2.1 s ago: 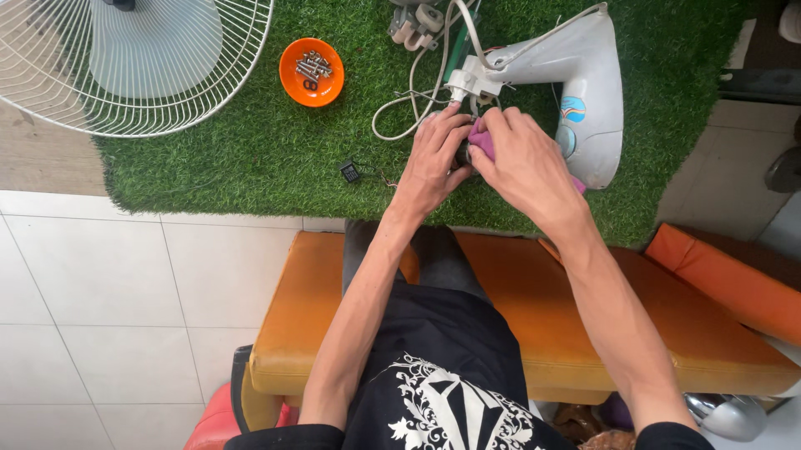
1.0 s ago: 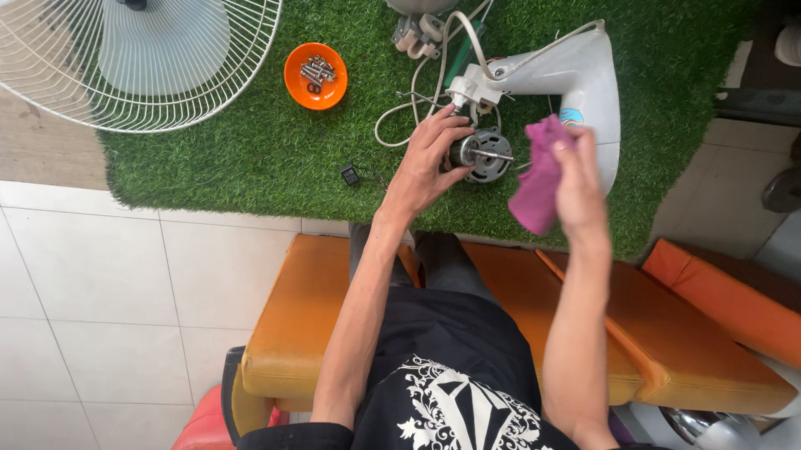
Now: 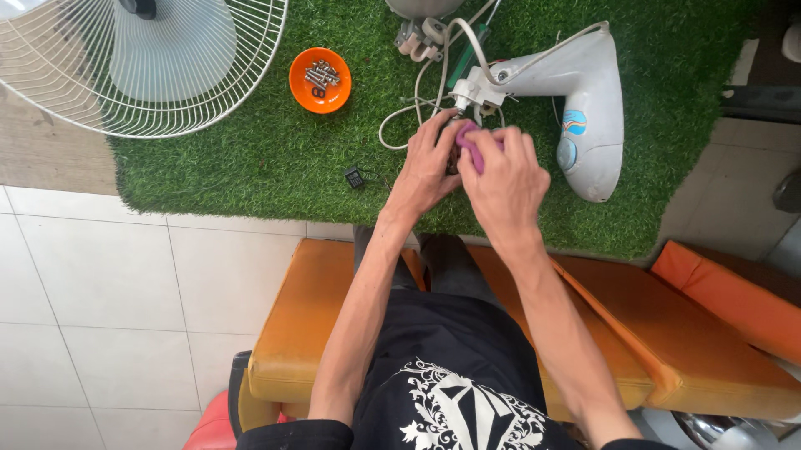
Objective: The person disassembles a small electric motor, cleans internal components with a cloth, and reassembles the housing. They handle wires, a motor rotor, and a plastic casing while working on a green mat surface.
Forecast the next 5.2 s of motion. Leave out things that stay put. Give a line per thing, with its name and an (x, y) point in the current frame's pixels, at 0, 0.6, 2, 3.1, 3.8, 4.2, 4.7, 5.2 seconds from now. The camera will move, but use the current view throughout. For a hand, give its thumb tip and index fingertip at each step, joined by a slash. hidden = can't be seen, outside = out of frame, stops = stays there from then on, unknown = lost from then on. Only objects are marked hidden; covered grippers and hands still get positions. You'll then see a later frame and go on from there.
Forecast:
purple cloth: (472, 143) (505, 159) (471, 167) (478, 159) (448, 185) (482, 185) (505, 177) (505, 177)
electric motor with copper coils and rotor: (453, 148) (464, 151) (467, 108) (460, 121) (462, 125) (469, 123) (492, 114) (507, 109)
left hand: (465, 176)/(465, 121) (474, 178)/(466, 124) (458, 141)/(447, 92) (447, 167)/(448, 98) (448, 165)/(453, 97) (448, 160)/(451, 90) (454, 155)/(442, 100) (461, 155)/(460, 126)
right hand: (463, 158)/(471, 144) (482, 129)/(484, 121) (467, 153)/(474, 156) (477, 137)/(480, 134) (471, 161)/(475, 165) (491, 159)/(502, 154) (525, 111)/(537, 109) (521, 124)/(523, 129)

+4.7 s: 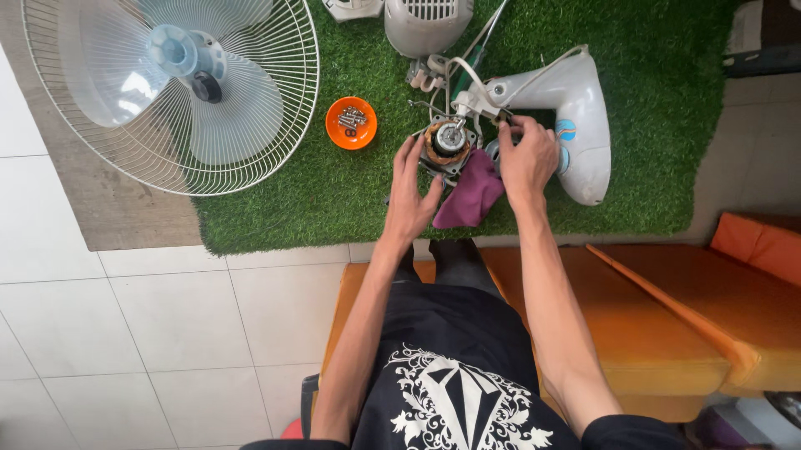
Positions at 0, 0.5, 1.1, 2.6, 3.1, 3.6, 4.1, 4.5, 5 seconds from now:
purple cloth: (471, 193) (471, 193) (471, 193) (474, 202) (504, 215) (501, 225) (513, 213) (504, 217) (512, 206)
small cream plastic gear: hidden (495, 132) (481, 163) (458, 178) (487, 189) (485, 178) (485, 175) (482, 174) (490, 170)
left hand: (440, 177)/(420, 133) (440, 177)/(435, 153) (476, 174)/(474, 157) (458, 193)/(458, 159) (492, 202)/(490, 165) (490, 196)/(466, 148) (487, 195)/(478, 160) (479, 195)/(475, 164) (486, 188)/(482, 158)
right hand: (504, 127)/(515, 123) (499, 139)/(503, 143) (488, 175)/(501, 147) (478, 203)/(491, 179) (513, 201)/(517, 184) (501, 206)/(505, 196) (501, 187)/(512, 179) (494, 188)/(504, 181) (514, 173)/(528, 168)

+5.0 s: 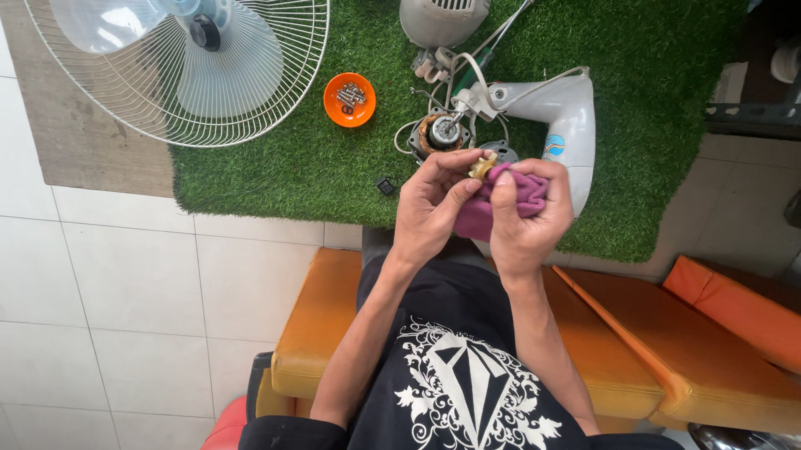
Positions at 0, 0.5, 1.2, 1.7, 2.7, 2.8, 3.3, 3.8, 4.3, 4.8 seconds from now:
purple cloth: (501, 199) (495, 210) (496, 210) (499, 203) (502, 193) (500, 192) (498, 194) (501, 221) (498, 204) (493, 197)
small cream plastic gear: (482, 166) (478, 169) (478, 171) (478, 173) (478, 173) (478, 170) (468, 167) (463, 162) (472, 168) (467, 177)
right hand: (505, 171)/(518, 170) (486, 185)/(495, 180) (493, 178)/(499, 174) (507, 175)/(513, 166) (498, 166)/(507, 162) (499, 161)/(506, 157) (481, 175)/(491, 163) (528, 169)/(507, 165) (490, 179)/(502, 163) (479, 179)/(492, 170)

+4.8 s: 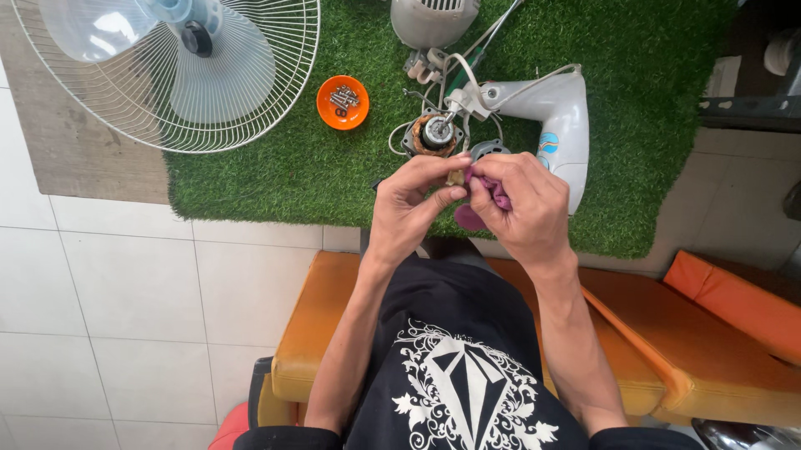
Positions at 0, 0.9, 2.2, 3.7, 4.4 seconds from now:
purple cloth: (483, 198) (478, 203) (475, 209) (470, 186) (470, 186)
small cream plastic gear: (457, 179) (461, 176) (464, 170) (445, 154) (466, 122)
left hand: (461, 195)/(465, 163) (456, 182)/(462, 158) (455, 182)/(462, 166) (454, 168)/(447, 131) (468, 139)/(462, 92)
right hand: (468, 180)/(481, 171) (467, 182)/(480, 173) (468, 186)/(482, 185) (458, 158)/(454, 147) (479, 126)/(476, 119)

